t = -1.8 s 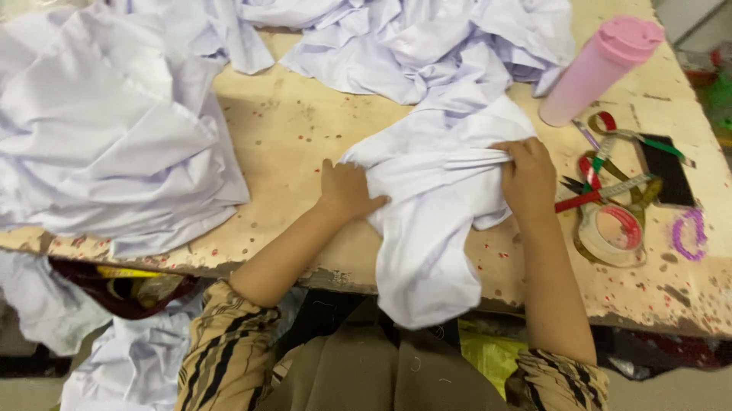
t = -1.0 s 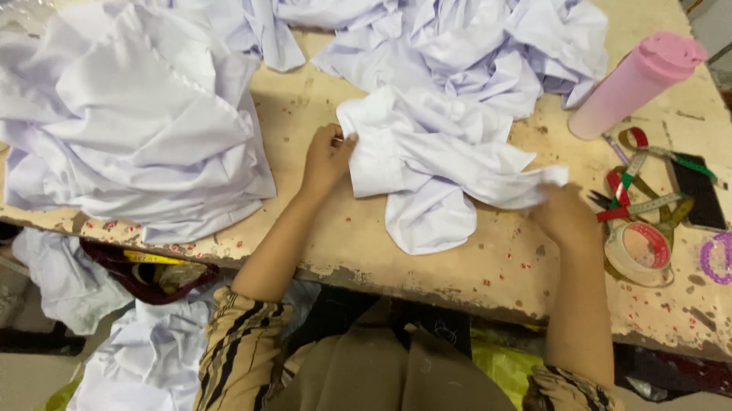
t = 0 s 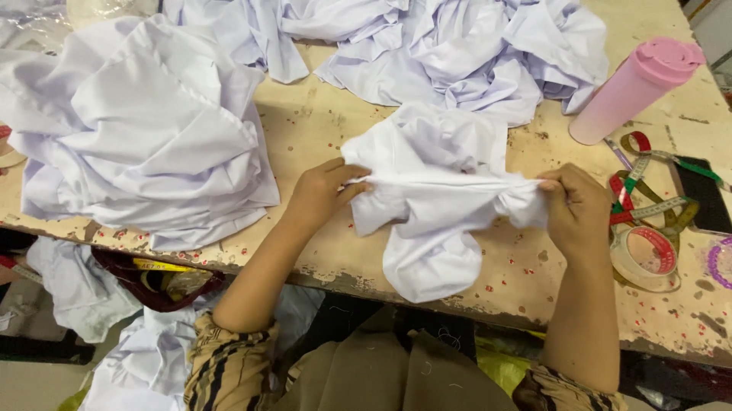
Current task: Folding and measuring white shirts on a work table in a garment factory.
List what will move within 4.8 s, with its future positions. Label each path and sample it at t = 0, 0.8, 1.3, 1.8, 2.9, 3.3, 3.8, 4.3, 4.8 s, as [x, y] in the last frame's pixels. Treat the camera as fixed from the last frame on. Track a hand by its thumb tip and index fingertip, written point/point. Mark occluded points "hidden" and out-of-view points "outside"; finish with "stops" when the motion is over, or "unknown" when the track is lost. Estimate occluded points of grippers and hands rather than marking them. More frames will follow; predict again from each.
white shirt: [437, 194] [439, 217] [442, 207] [448, 208] [440, 218] [438, 215] [438, 218] [440, 219] [432, 222]
left hand: [371, 186]/[368, 173] [378, 184]/[379, 190] [363, 188]/[366, 181] [410, 172]/[404, 163] [387, 209]/[394, 203] [374, 206]/[377, 206] [356, 193]/[356, 193] [356, 203]/[354, 206] [412, 225]/[416, 200]
right hand: [535, 177]/[531, 183] [404, 273]/[392, 271] [455, 193]/[449, 197] [404, 243]/[402, 238] [437, 228]/[445, 214] [474, 213]/[485, 183] [491, 224]/[488, 206] [472, 232]/[478, 194] [438, 220]/[441, 208]

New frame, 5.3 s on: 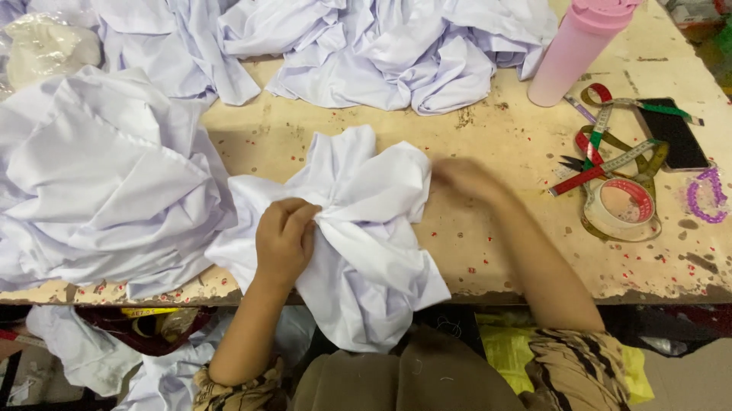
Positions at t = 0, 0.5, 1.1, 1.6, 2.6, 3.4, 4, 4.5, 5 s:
white shirt: [349, 234] [368, 211] [369, 210] [358, 216] [370, 213] [375, 214] [378, 208] [374, 209] [367, 209]
left hand: [310, 214]/[314, 208] [338, 159]/[341, 154] [342, 169]/[345, 165] [341, 169]/[344, 164] [334, 162]/[334, 159] [339, 164]/[338, 159] [341, 163]/[341, 160] [335, 159]/[336, 155] [308, 152]/[307, 144]
right hand: [441, 166]/[436, 167] [502, 118]/[502, 123] [464, 141]/[471, 157] [385, 221]/[400, 197] [475, 192]/[472, 194] [493, 143]/[491, 156] [460, 110]/[474, 107] [442, 134]/[451, 128] [506, 166]/[537, 125]

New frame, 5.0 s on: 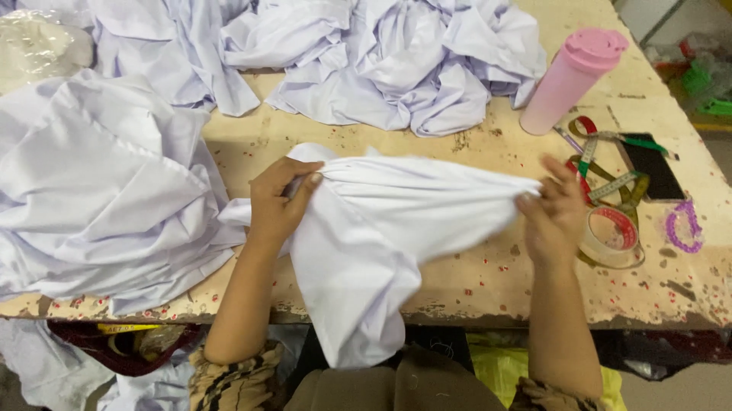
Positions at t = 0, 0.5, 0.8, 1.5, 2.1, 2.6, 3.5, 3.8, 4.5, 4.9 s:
white shirt: [377, 228] [379, 234] [378, 223] [365, 215] [356, 228] [387, 218] [362, 168] [395, 173] [404, 215] [423, 96]
left hand: [321, 168]/[320, 161] [354, 159]/[355, 159] [348, 157]/[352, 151] [342, 148]/[340, 139] [343, 150]/[341, 142] [349, 140]/[350, 123] [239, 101]/[237, 109] [306, 160]/[278, 137] [286, 155]/[260, 140] [237, 57]/[237, 64]
right hand: [514, 191]/[546, 153] [386, 268]/[384, 225] [460, 189]/[473, 159] [430, 169]/[435, 148] [303, 277]/[292, 230] [489, 198]/[502, 164] [560, 114]/[566, 103] [515, 160]/[506, 147] [504, 166]/[529, 159] [608, 73]/[611, 56]

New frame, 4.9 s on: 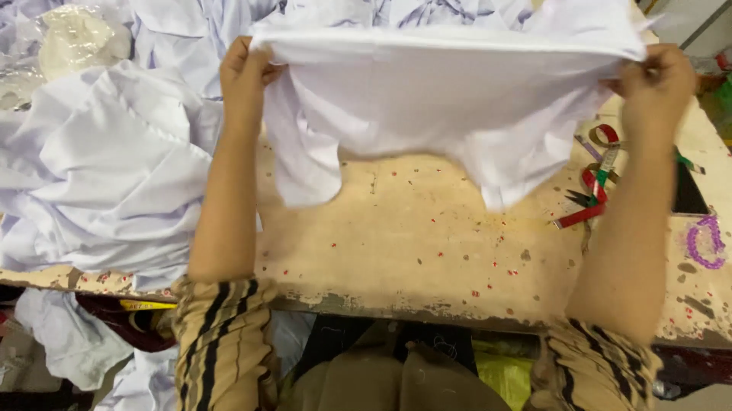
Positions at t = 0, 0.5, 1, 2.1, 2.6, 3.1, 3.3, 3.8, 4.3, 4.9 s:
white shirt: [435, 97] [429, 197] [431, 184] [431, 187] [381, 193] [206, 120] [67, 142] [78, 157] stops
white shirt: hidden hidden hidden hidden hidden hidden hidden [405, 97] [441, 105] [379, 180]
left hand: [265, 57]/[264, 63] [300, 189]/[288, 183] [297, 152]/[299, 148] [317, 196]/[314, 174] [319, 175]/[333, 176] [120, 133]/[96, 101] outside [37, 203]/outside [362, 194]/[364, 181] [349, 175]/[344, 154]
right hand: [620, 83]/[623, 66] [560, 230]/[574, 220] [605, 166]/[595, 147] [498, 162]/[511, 145] [414, 153]/[417, 123] [233, 74]/[230, 24] [122, 101]/[130, 63] [211, 133]/[209, 106] [440, 178]/[437, 168] [393, 234]/[387, 223]

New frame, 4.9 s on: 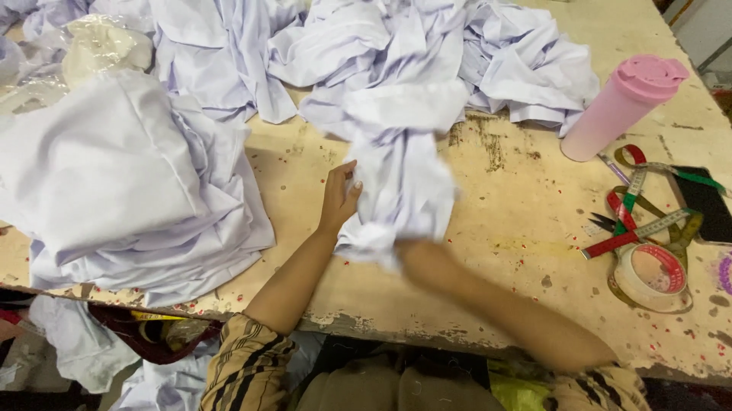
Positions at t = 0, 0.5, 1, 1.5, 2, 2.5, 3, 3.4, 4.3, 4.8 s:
white shirt: [398, 194] [423, 246] [502, 185] [443, 229] [449, 297] [422, 288] [413, 287] [399, 292] [398, 161] [424, 250]
white shirt: [389, 108] [379, 145] [334, 41] [330, 104] stops
left hand: [365, 186]/[360, 164] [416, 190]/[415, 164] [315, 71]/[294, 64] [402, 205]/[407, 190] [423, 272]/[403, 235] [338, 204]/[332, 196] [330, 222]/[330, 208] [370, 158]/[372, 159] [281, 99]/[293, 69] [337, 203]/[340, 171]
right hand: [408, 247]/[402, 235] [428, 209]/[446, 182] [609, 185]/[609, 169] [545, 285]/[539, 264] [553, 208]/[549, 176] [535, 216]/[544, 177] [507, 217]/[508, 211] [438, 241]/[428, 231] [542, 128]/[577, 89] [520, 212]/[548, 181]

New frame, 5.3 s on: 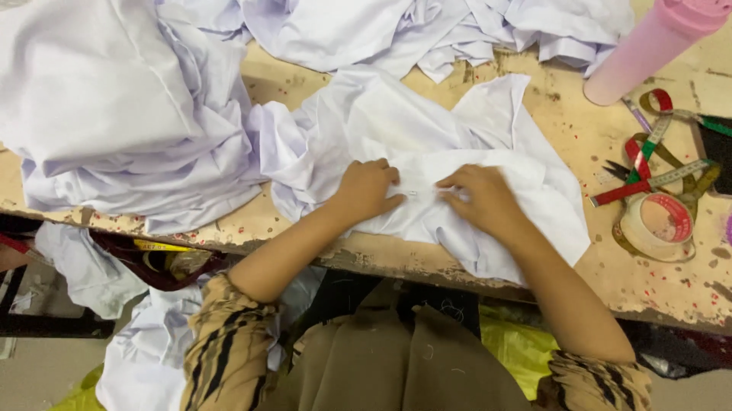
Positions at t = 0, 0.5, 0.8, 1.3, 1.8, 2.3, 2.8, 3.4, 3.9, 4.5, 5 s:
white shirt: [429, 177] [422, 177] [426, 173] [385, 186] [375, 160] [448, 216] [431, 205] [433, 201] [435, 197] [424, 202] [430, 204]
multicolored measuring tape: [654, 163] [654, 163] [654, 163] [654, 163] [654, 163] [654, 163] [654, 163] [654, 163] [673, 156] [562, 162] [457, 139]
adhesive tape roll with red core: [660, 224] [660, 224] [660, 224] [660, 224] [660, 224] [660, 224] [660, 224] [660, 224] [660, 224] [621, 177] hidden
left hand: [397, 203]/[392, 185] [399, 212]/[391, 190] [395, 215]/[389, 191] [433, 207]/[433, 184] [290, 139]/[316, 87] [323, 94]/[330, 99] [340, 193]/[333, 161] [335, 130]/[336, 102] [354, 151]/[345, 127] [407, 178]/[409, 130] [318, 113]/[318, 106]
right hand: [442, 201]/[440, 190] [420, 189]/[416, 193] [417, 237]/[411, 216] [459, 202]/[446, 210] [490, 140]/[494, 127] [593, 162]/[587, 146] [545, 210]/[548, 189] [539, 168]/[548, 139] [622, 152]/[655, 141] [466, 179]/[473, 140] [567, 172]/[565, 162]

